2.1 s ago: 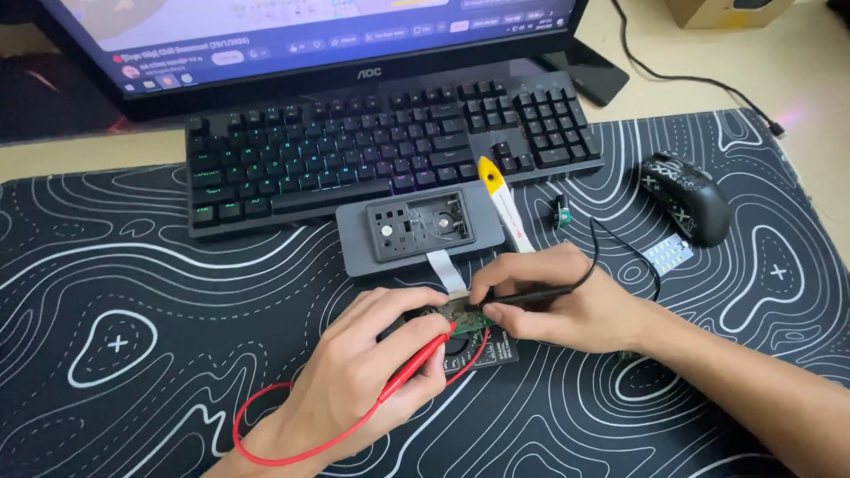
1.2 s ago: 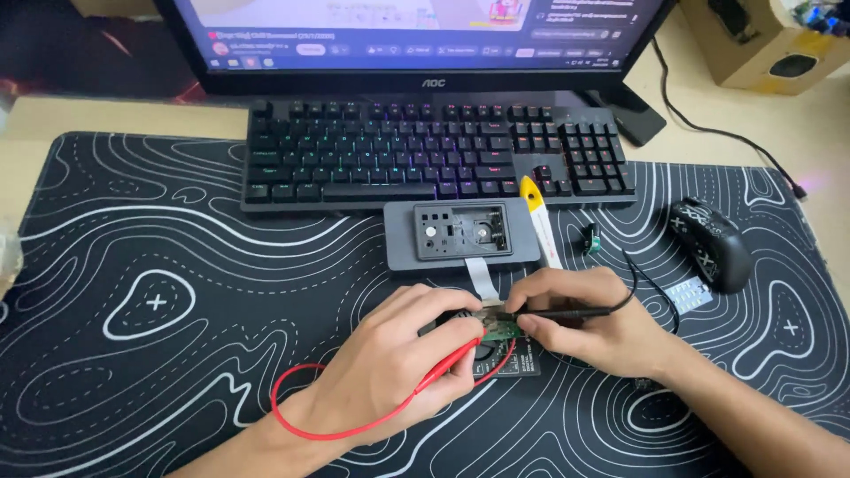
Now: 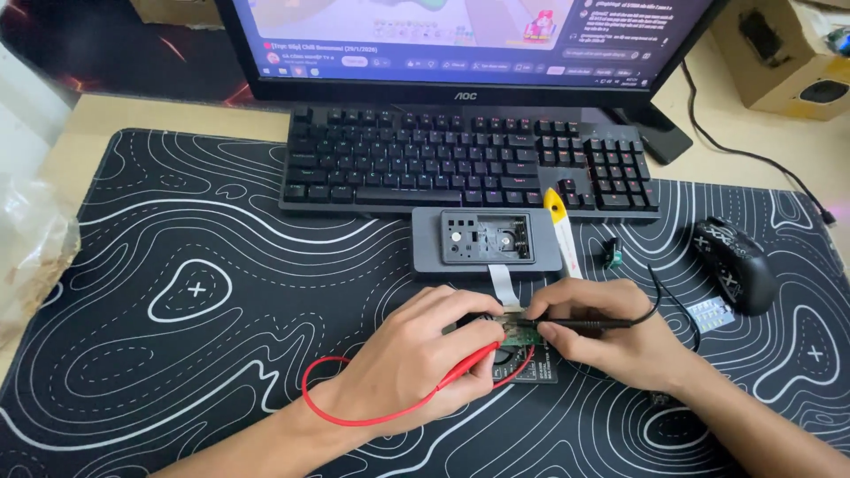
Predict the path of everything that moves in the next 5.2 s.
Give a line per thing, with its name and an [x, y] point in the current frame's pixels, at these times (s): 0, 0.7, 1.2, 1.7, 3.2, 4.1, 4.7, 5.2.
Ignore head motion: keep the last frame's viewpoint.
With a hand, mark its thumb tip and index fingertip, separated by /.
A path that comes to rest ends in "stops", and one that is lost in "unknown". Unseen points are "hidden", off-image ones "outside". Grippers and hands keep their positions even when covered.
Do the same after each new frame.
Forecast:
right hand: [539, 328]/[529, 321] [538, 330]/[530, 326] [536, 330]/[529, 326] [537, 336]/[529, 327] [532, 340]/[520, 331] [535, 341]/[535, 342] stops

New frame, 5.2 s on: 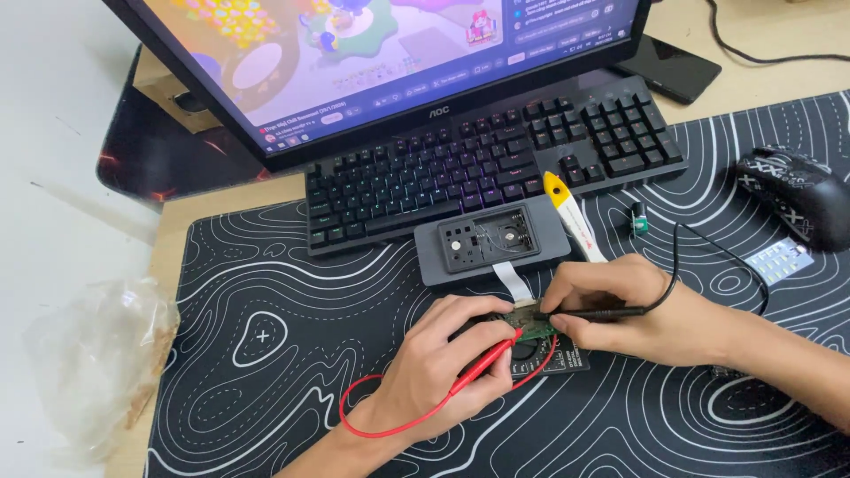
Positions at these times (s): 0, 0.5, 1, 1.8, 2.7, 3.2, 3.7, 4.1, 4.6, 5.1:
right hand: [552, 327]/[554, 328] [553, 322]/[550, 320] [554, 319]/[546, 314] [558, 329]/[547, 321] [557, 319]/[547, 310] stops

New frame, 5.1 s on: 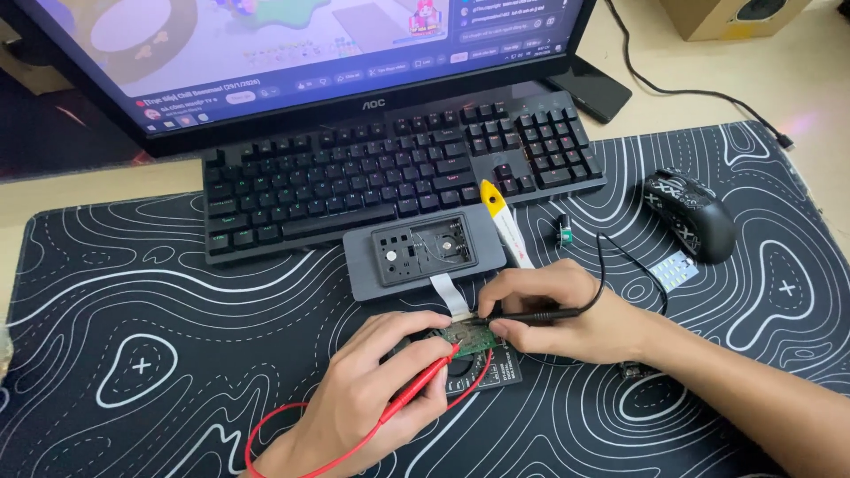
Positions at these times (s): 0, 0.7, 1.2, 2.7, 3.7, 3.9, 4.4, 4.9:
black multimeter probe: [537, 316] [544, 214] [554, 226] [547, 330] [538, 319] [536, 327] stops
left hand: [438, 362]/[445, 354] [435, 361]/[446, 355] [436, 361]/[444, 358] [436, 361]/[444, 356] [433, 355]/[442, 347] [434, 351]/[444, 345] [438, 352]/[442, 337] [439, 359]/[442, 354]
right hand: [492, 329]/[483, 321] [509, 245]/[531, 225] [519, 228]/[534, 213] [506, 333]/[487, 316] [490, 331]/[479, 323] stops

